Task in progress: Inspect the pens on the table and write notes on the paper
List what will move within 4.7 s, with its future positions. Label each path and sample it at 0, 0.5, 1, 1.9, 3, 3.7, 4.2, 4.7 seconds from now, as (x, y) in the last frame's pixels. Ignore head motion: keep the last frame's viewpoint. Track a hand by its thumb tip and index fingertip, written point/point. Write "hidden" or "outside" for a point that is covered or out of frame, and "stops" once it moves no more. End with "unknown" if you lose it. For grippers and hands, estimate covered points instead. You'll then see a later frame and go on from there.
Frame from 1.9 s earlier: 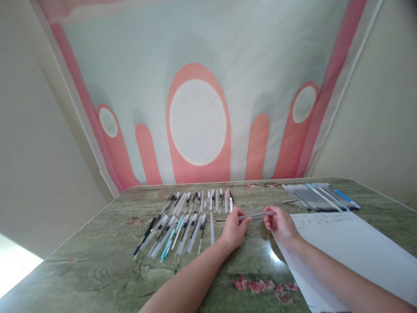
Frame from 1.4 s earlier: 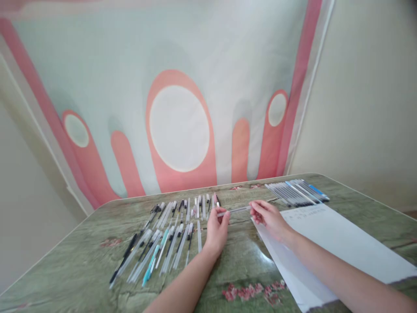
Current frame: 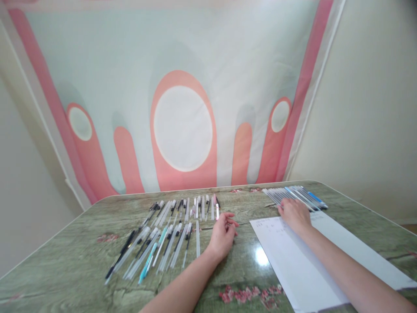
clear pen barrel: (197, 237) (197, 237) (197, 237) (197, 236) (215, 224) (234, 204) (240, 205) (239, 203)
thin ink refill: (186, 252) (186, 252) (186, 252) (186, 252) hidden hidden (222, 221) (220, 219)
left hand: (234, 225)/(234, 218) (234, 228)/(235, 219) (227, 215)/(231, 218) (193, 216)/(192, 207) (185, 251)/(187, 242) (207, 235)/(210, 232) (215, 230)/(220, 223) (212, 228)/(218, 222)
right hand: (280, 206)/(284, 208) (282, 207)/(283, 207) (267, 211)/(265, 208) (197, 245)/(198, 238) (215, 225)/(214, 219) (232, 207)/(231, 209) (238, 205)/(238, 207) (237, 205)/(237, 207)

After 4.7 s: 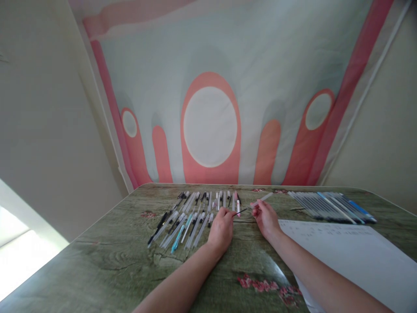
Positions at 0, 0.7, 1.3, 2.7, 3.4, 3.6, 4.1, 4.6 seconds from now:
clear pen barrel: (261, 200) (258, 202) (245, 210) (252, 206) stops
left hand: (233, 218)/(239, 214) (235, 218)/(240, 214) (240, 220)/(236, 207) (214, 222)/(207, 219) (213, 221)/(215, 220) (213, 223)/(215, 224) (236, 228)/(237, 227) (238, 207)/(237, 205)
right hand: (259, 201)/(259, 204) (253, 204)/(254, 206) (247, 209)/(246, 208) (251, 207)/(253, 206) stops

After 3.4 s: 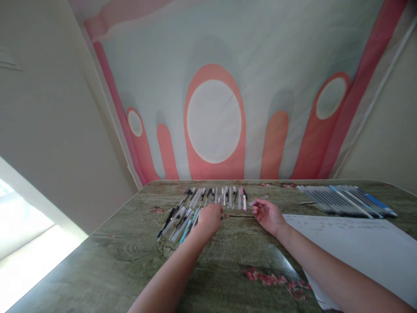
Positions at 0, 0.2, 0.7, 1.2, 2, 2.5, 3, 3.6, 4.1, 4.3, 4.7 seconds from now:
left hand: (219, 216)/(221, 215) (219, 218)/(221, 218) (242, 223)/(243, 221) (243, 201)/(243, 200) stops
right hand: (257, 202)/(259, 201) (257, 201)/(259, 201) (257, 201)/(258, 201) (257, 198)/(257, 200) (254, 200)/(252, 199) (253, 201)/(250, 199) (253, 201)/(250, 199) (253, 201)/(250, 200) (252, 201)/(252, 205) (253, 201)/(252, 204) (253, 201)/(250, 200)

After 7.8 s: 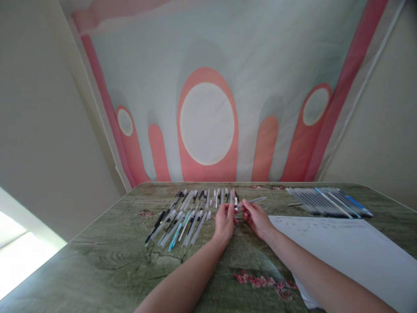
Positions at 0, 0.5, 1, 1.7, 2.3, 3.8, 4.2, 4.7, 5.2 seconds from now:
clear pen barrel: (251, 201) (251, 201) (251, 201) (250, 201) (250, 201) (249, 201) (246, 198) (267, 184) (315, 211)
left hand: (234, 206)/(235, 209) (236, 208)/(237, 212) (233, 205)/(238, 213) (233, 205)/(237, 213) (233, 206)/(236, 210) (239, 213)/(239, 217) (237, 210)/(238, 214) (249, 217)/(252, 220) (250, 219)/(251, 224)
right hand: (245, 202)/(243, 206) (245, 202)/(243, 205) (245, 202)/(242, 206) (244, 202)/(242, 205) (244, 202)/(242, 205) (247, 200)/(244, 208) (247, 205)/(248, 191) (261, 184)/(256, 177) (295, 213)/(296, 214)

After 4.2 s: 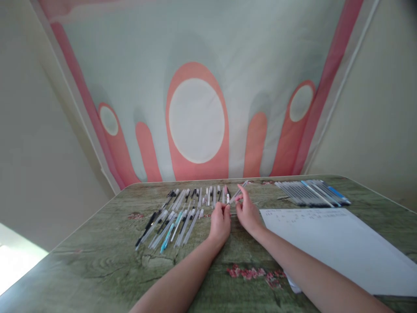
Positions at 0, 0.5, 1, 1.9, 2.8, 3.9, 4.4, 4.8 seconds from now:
clear pen barrel: (237, 195) (256, 180) (301, 204) (295, 206) (295, 207) (292, 205) (253, 212) (249, 211)
left hand: (228, 207)/(229, 211) (239, 213)/(243, 216) (241, 215)/(242, 220) (242, 216)/(243, 221) (242, 217)/(243, 221) (244, 222)/(243, 223) (242, 222)/(242, 225) (222, 214)/(225, 214)
right hand: (238, 202)/(239, 188) (250, 180)/(245, 174) (283, 206)/(284, 207) (282, 208)/(283, 212) (282, 209)/(284, 212) (279, 205)/(279, 203) (246, 206)/(241, 204) (244, 211)/(242, 201)

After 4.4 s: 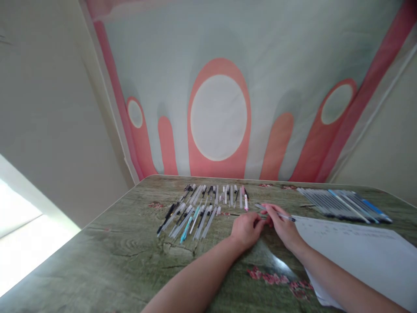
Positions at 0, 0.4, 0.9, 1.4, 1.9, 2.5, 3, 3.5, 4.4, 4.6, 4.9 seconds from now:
clear pen barrel: (276, 213) (271, 212) (267, 211) (264, 211) (264, 208) (263, 216) (262, 217) (262, 219) (259, 218) stops
left hand: (263, 222)/(262, 225) (242, 211)/(244, 212) (227, 215)/(228, 215) (230, 215)/(229, 216) (259, 213)/(254, 213) (241, 202)/(237, 197) (244, 203)/(241, 198) (244, 202)/(242, 200) stops
right hand: (269, 206)/(262, 204) (267, 212)/(264, 200) (270, 214)/(263, 200) (269, 213)/(261, 204) (264, 212)/(260, 209) (262, 222)/(257, 222) (261, 223)/(256, 222) stops

